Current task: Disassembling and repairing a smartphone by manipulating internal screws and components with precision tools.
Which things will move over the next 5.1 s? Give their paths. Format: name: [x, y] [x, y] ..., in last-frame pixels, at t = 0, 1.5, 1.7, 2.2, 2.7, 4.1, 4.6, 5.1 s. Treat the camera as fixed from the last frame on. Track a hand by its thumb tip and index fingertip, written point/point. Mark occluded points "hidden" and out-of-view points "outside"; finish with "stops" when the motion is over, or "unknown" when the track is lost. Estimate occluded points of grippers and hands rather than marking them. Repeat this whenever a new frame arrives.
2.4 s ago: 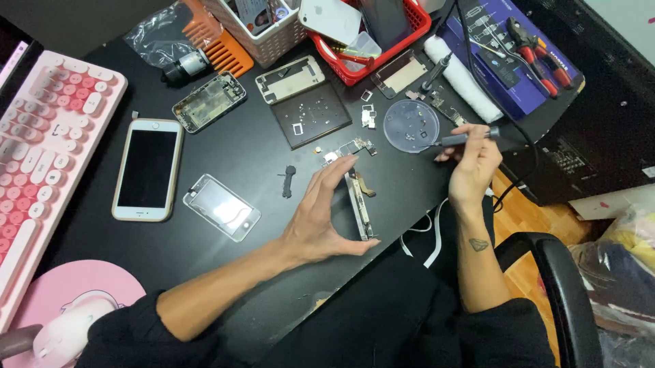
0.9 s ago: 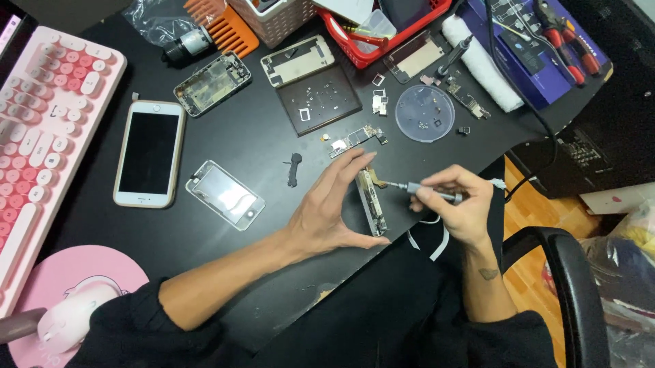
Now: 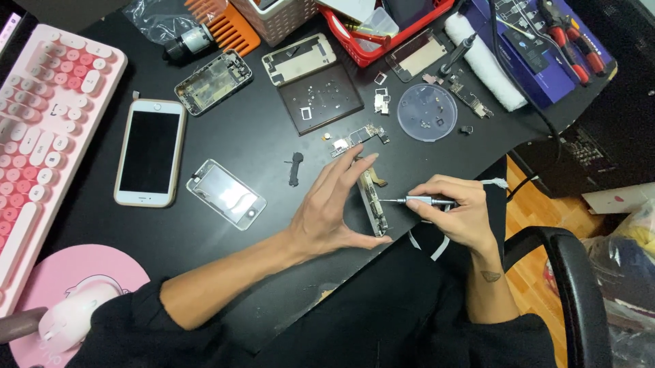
left hand: [393, 244]/[376, 157] [392, 244]/[377, 158] [393, 243]/[376, 157] [393, 242]/[377, 158] [393, 241]/[376, 156] [385, 237]/[368, 176] [379, 216]/[372, 201] [375, 205]/[371, 203]

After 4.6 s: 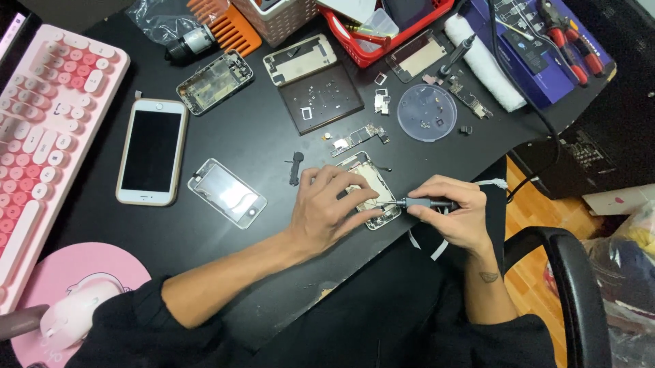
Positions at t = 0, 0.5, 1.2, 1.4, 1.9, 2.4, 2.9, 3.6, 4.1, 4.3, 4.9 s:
gray precision screwdriver: [422, 203] [420, 203] [466, 138] stops
metal tweezers: [538, 35] [538, 35] [538, 35] [538, 35] [538, 35] [539, 36] outside [415, 188] [408, 186] stops
left hand: [379, 215]/[372, 200] [375, 205]/[371, 202] [373, 201]/[369, 201] [372, 201]/[369, 201] [376, 201]/[371, 200] [371, 196]/[368, 193] [365, 187]/[364, 160] [382, 239]/[354, 161] stops
right hand: [404, 204]/[410, 195] [402, 204]/[406, 196] [461, 133]/[470, 123] [458, 134]/[472, 120] [579, 63]/[570, 65] [546, 43]/[555, 39] outside [434, 186]/[431, 182] [429, 185]/[427, 181] stops

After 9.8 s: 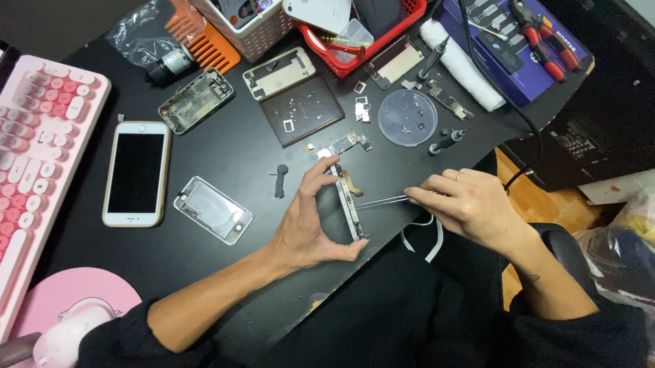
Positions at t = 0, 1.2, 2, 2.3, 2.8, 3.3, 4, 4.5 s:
metal tweezers: [394, 199] [390, 194] [397, 191] [410, 198] stops
right hand: [419, 198]/[411, 193] [412, 192]/[411, 190] [420, 191]/[417, 188] [442, 196]/[430, 190] [441, 197]/[426, 190] [437, 198]/[423, 191] stops

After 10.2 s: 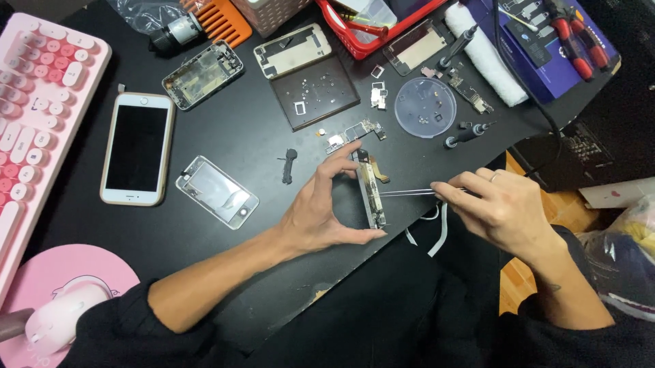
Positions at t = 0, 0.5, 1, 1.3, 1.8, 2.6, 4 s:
metal tweezers: [421, 192] [420, 191] [419, 193] [420, 193] [420, 193] [420, 192] [394, 264]
right hand: [451, 190]/[436, 184] [449, 190]/[438, 185] [448, 193]/[435, 185] [448, 190]/[436, 187] [448, 190]/[437, 187] [451, 190]/[438, 186] [377, 230]/[377, 219]

